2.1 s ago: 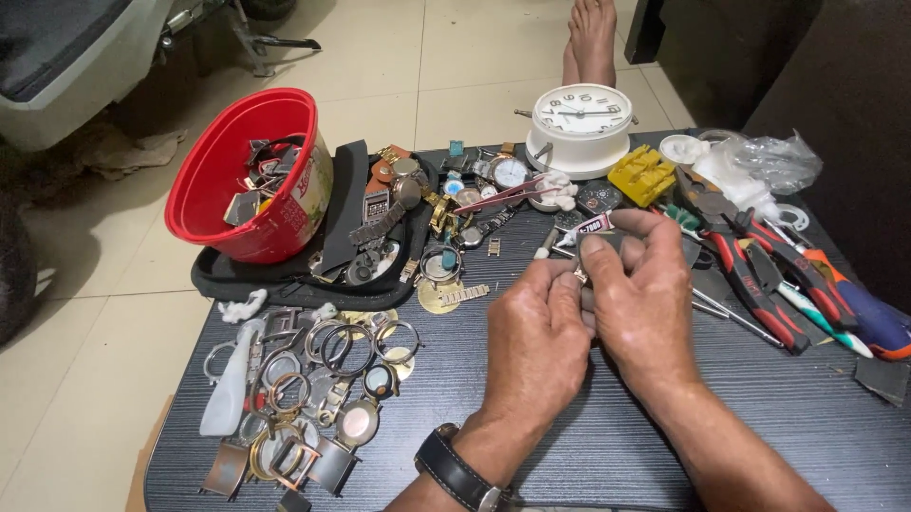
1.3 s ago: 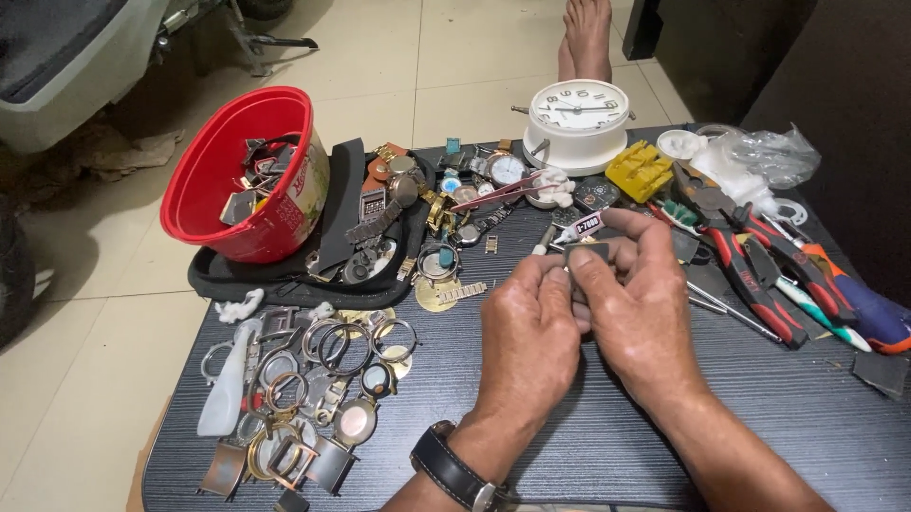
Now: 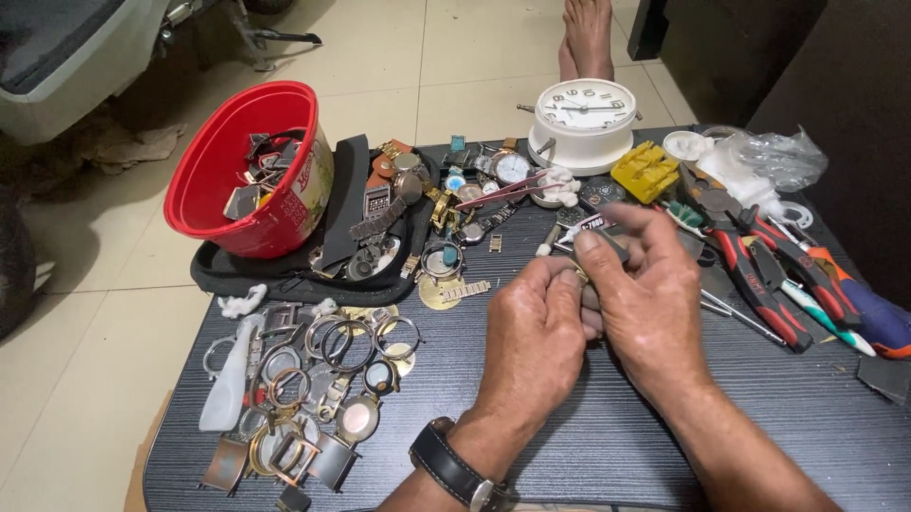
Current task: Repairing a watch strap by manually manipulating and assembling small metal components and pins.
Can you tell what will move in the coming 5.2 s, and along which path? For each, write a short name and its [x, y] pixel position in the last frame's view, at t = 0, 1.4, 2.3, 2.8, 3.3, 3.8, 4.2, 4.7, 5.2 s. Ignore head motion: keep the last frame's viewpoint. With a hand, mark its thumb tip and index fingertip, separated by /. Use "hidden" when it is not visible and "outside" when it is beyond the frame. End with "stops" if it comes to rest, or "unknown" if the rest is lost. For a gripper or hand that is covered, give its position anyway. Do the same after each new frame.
folded dark sandpaper with yellow backing: [609, 246] [623, 248] [613, 245] [579, 256] [582, 254] [582, 253] [576, 262] [583, 261] [590, 257]
left hand: [576, 283]/[594, 278] [584, 290]/[600, 281] [582, 290]/[589, 264] [573, 287]/[560, 237] [575, 291]/[565, 234] [574, 291]/[564, 236] [572, 288]/[560, 230] [575, 293]/[562, 235] [580, 296]/[567, 236]
right hand: [583, 246]/[606, 207] [596, 245]/[623, 213] [626, 229]/[625, 217] [582, 253]/[587, 238] [585, 240]/[601, 230] [589, 241]/[595, 236] [584, 256]/[601, 232] [593, 253]/[610, 235] [599, 248]/[616, 229]

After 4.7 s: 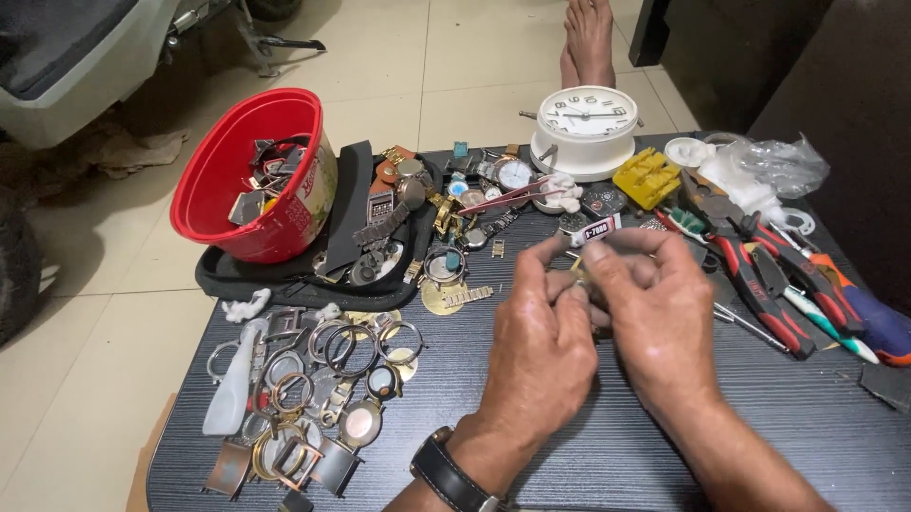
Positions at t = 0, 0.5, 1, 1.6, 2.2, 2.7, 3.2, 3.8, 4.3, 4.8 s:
left hand: [578, 299]/[566, 241] [583, 302]/[571, 242] [588, 309]/[596, 296] [584, 300]/[609, 289] [581, 298]/[605, 280] [584, 274]/[606, 285] [578, 285]/[605, 289] [576, 286]/[608, 273] [576, 292]/[606, 266] [582, 296]/[606, 268]
right hand: [597, 259]/[614, 241] [602, 255]/[619, 235] [608, 253]/[633, 236] [607, 257]/[614, 234] [614, 247]/[622, 233] [605, 259]/[617, 239] [599, 259]/[610, 238] [607, 254]/[609, 242] [607, 263]/[612, 248] [615, 254]/[619, 242]

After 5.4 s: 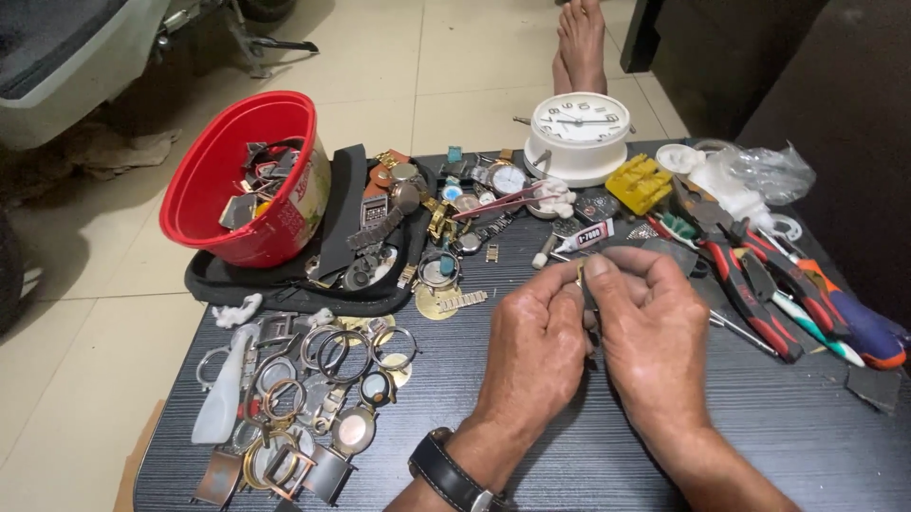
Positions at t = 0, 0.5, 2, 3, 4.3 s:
folded dark sandpaper with yellow backing: [588, 284] [602, 269] [597, 276] [602, 270] [613, 268]
left hand: [574, 293]/[598, 269] [576, 295]/[587, 273] [569, 288]/[595, 266] [584, 300]/[601, 293] [584, 304]/[607, 296]
right hand: [596, 271]/[605, 259] [616, 242]/[633, 239] [598, 269]/[612, 254] [598, 269]/[624, 229] [606, 265]/[625, 230]

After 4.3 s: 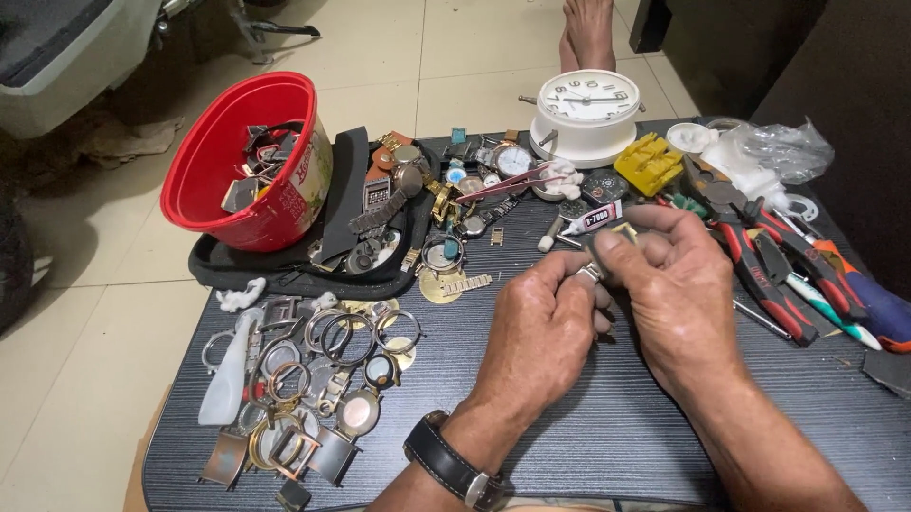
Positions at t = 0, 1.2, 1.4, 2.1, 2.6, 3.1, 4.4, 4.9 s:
small watch with metal link strap: [591, 272] [583, 263] [588, 269] [596, 251] [577, 270] [572, 270] [587, 279] [606, 274]
folded dark sandpaper with yellow backing: [615, 247] [616, 249] [627, 239] [652, 221] [593, 245] [586, 242] [600, 259] [614, 234]
left hand: [585, 284]/[609, 277] [585, 280]/[597, 256] [591, 287]/[610, 259] [585, 283]/[590, 253] [579, 280]/[603, 277] [591, 278]/[609, 265] [601, 291]/[617, 273] [607, 301]/[614, 275]
right hand: [607, 245]/[627, 209] [595, 259]/[621, 207] [610, 246]/[640, 208] [636, 229]/[637, 219] [590, 247]/[624, 209] [597, 245]/[603, 238] [610, 249]/[623, 209] [616, 225]/[630, 208]

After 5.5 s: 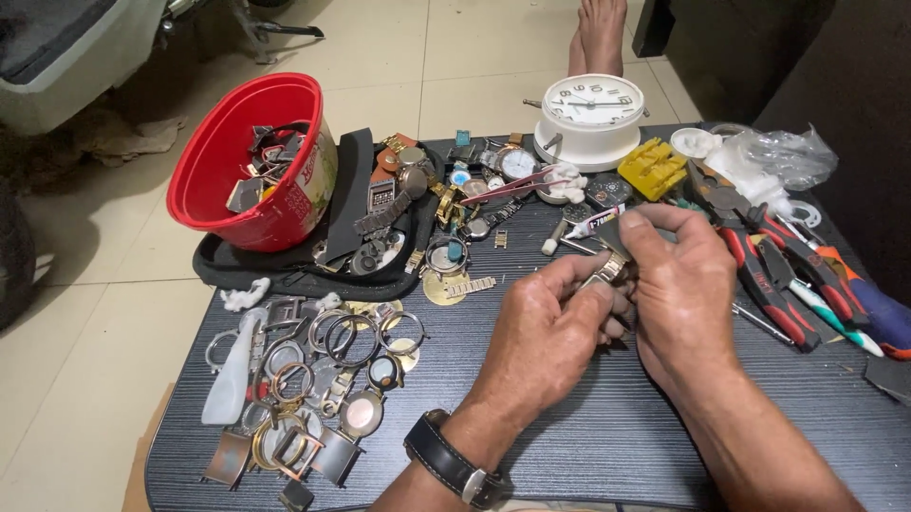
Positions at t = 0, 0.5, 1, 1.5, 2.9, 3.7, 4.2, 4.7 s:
small watch with metal link strap: [608, 270] [560, 256] [467, 260] hidden [458, 297] stops
folded dark sandpaper with yellow backing: [616, 235] [650, 245] [655, 226] [656, 226] [639, 244] [688, 243] [710, 241] [715, 239]
flat dark sandpaper piece: hidden [628, 231] [628, 231] [628, 231] [615, 229] [653, 215] [672, 223] [684, 234]
left hand: [603, 297]/[621, 270] [561, 263]/[569, 266] [450, 256]/[442, 265] [504, 239]/[498, 229] [602, 227]/[615, 248] [635, 231]/[625, 205] [655, 234]/[638, 232] [651, 209]/[653, 216]
right hand: [629, 223]/[632, 211] [664, 233]/[671, 217] [683, 233]/[658, 214] [671, 216]/[673, 219] [661, 240]/[676, 221] [701, 240]/[706, 230] [726, 234]/[736, 225] [732, 235]/[746, 225]

